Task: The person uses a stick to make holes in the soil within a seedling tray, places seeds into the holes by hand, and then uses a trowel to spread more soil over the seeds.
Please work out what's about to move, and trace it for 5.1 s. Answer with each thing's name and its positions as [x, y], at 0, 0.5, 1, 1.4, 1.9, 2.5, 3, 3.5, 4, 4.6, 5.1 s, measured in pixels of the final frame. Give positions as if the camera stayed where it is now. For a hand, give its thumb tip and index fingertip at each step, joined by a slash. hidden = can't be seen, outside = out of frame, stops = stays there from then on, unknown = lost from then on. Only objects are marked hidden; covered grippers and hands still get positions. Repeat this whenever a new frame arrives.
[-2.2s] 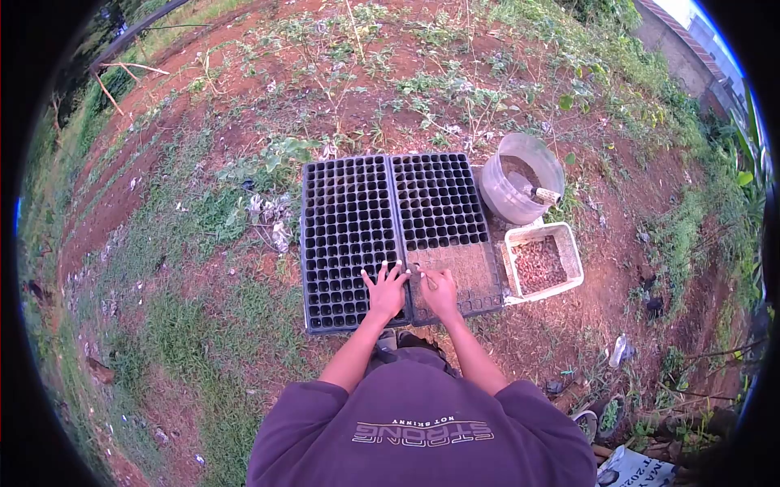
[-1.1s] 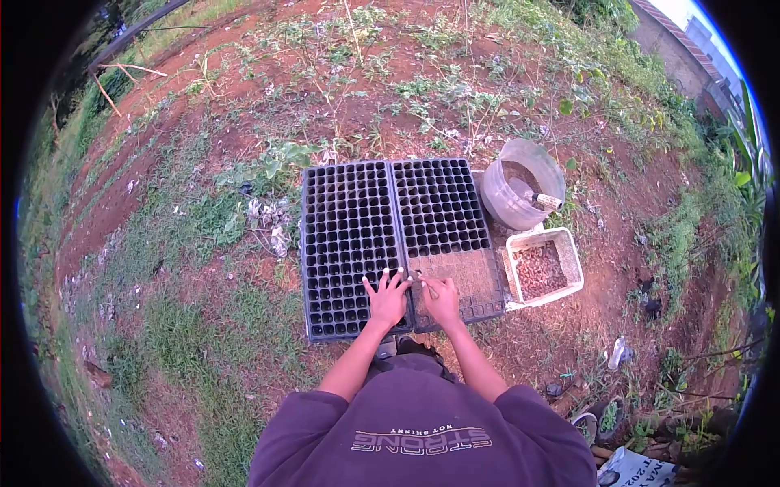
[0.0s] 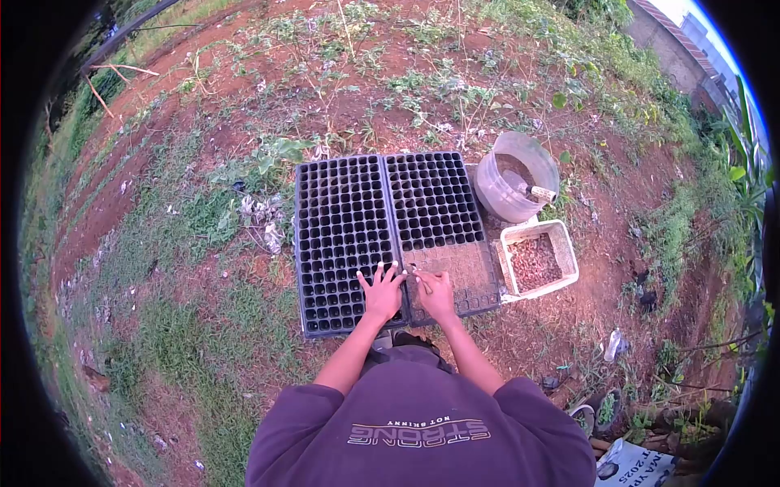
thin wooden stick: [418, 274] [418, 272] [418, 272] [418, 273] [419, 272] [433, 257] [435, 253] [442, 266] stops
right hand: [418, 280]/[416, 273] [419, 280]/[415, 272] [418, 281]/[415, 273] [419, 281]/[415, 273] [419, 282]/[416, 275] [431, 280]/[434, 262] [433, 281]/[435, 261] [467, 292]/[468, 281] [531, 286]/[533, 277] [544, 264]/[545, 249] [540, 260]/[540, 248]

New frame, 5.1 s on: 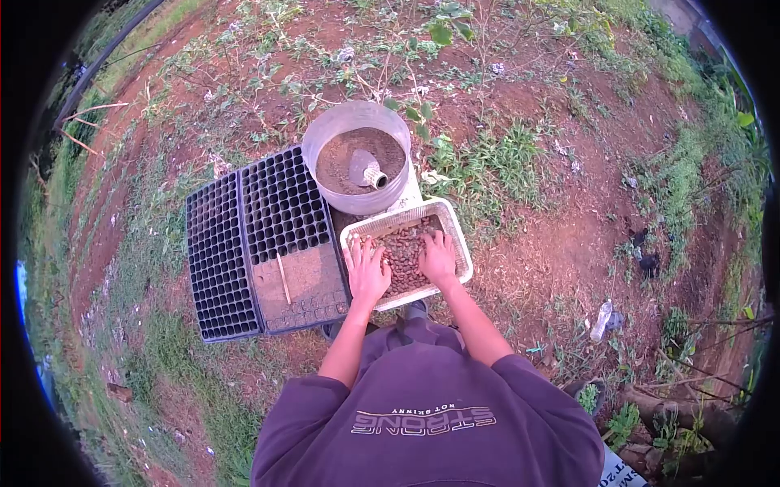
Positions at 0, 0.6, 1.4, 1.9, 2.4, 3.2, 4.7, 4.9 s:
small reddish-brown seed: hidden hidden hidden hidden [380, 255] [283, 283] [258, 279] [259, 281]
left hand: [384, 264]/[381, 249] [384, 264]/[381, 249] [382, 264]/[380, 250] [382, 263]/[380, 249] [341, 285]/[341, 272] [252, 304]/[250, 293] [250, 294]/[252, 279] [251, 294]/[253, 279]
right hand: [422, 253]/[424, 236] [422, 251]/[423, 240] [426, 251]/[427, 245] [423, 249]/[422, 235] [381, 262]/[379, 250] [285, 289]/[280, 280] [264, 289]/[261, 276] [274, 284]/[272, 272]

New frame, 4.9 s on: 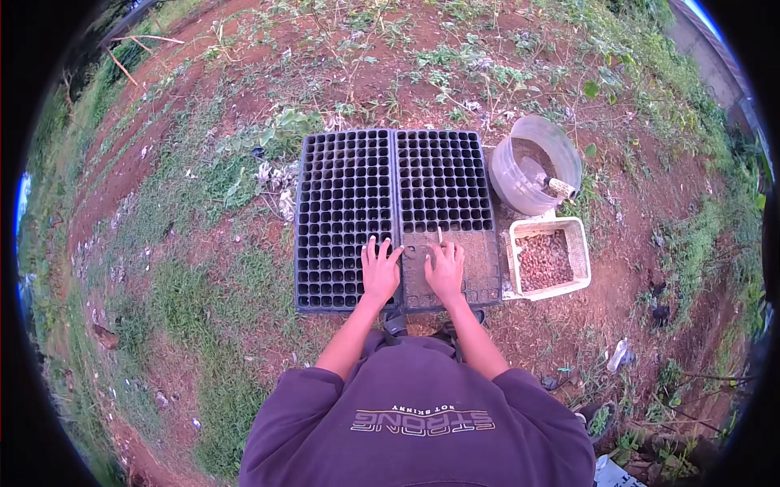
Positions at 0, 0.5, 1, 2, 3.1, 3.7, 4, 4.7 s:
thin wooden stick: [440, 237] [443, 234] [414, 259] [417, 253] [420, 245] [411, 252] [412, 250] [426, 241]
left hand: [393, 264]/[401, 248] [398, 268]/[400, 249] [395, 273]/[402, 260] stops
right hand: [430, 257]/[431, 245] [439, 250]/[443, 239] [427, 267]/[422, 260] [431, 259]/[423, 252] [428, 253]/[425, 245] [420, 260]/[417, 252] [422, 259]/[419, 250] [433, 252]/[431, 242]

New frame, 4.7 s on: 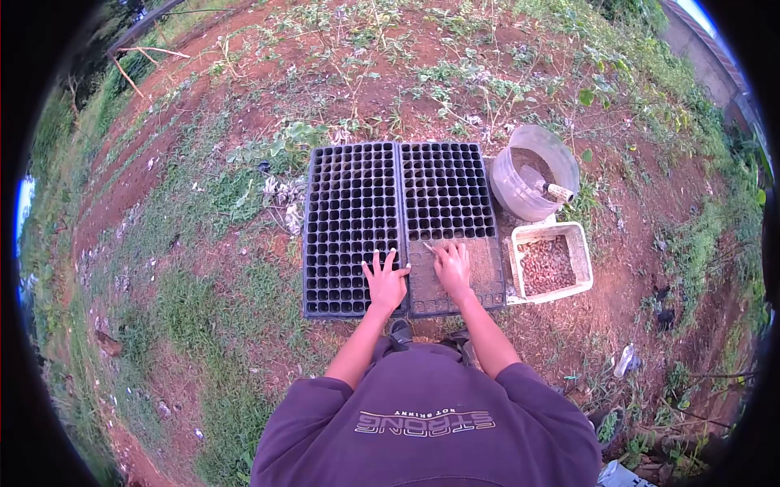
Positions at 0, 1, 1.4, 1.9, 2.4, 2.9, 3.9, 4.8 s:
thin wooden stick: [430, 248] [436, 244] [426, 249] [421, 246] [418, 248] [421, 250] [417, 262] [427, 259]
left hand: [401, 276]/[409, 271] [401, 276]/[409, 270] [401, 276]/[408, 271] [400, 276]/[409, 270] [401, 276]/[409, 270] [401, 278]/[408, 271] [405, 269]/[406, 262] [401, 256]/[405, 253]
right hand: [438, 258]/[436, 249] [442, 255]/[440, 246] [436, 260]/[433, 251] [430, 258]/[426, 248] [427, 259]/[422, 250] [431, 259]/[427, 251] [431, 271]/[423, 261] [434, 259]/[431, 256]

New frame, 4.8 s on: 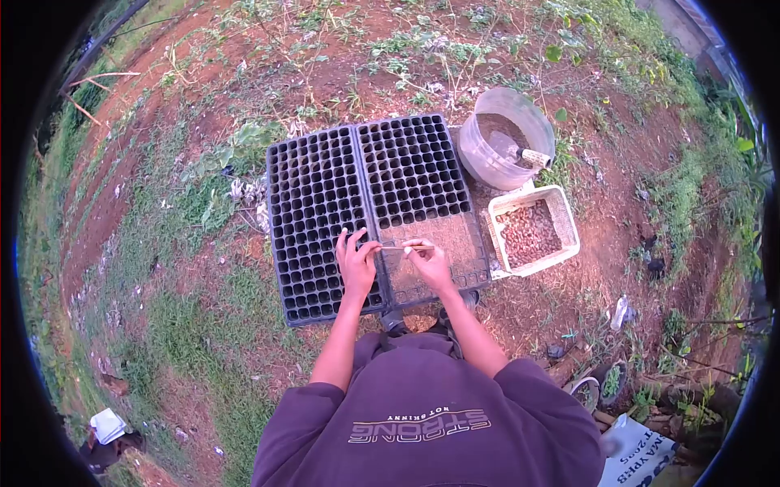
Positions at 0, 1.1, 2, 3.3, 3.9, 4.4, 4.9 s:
right hand: [408, 247]/[405, 244] [398, 250]/[392, 236] stops

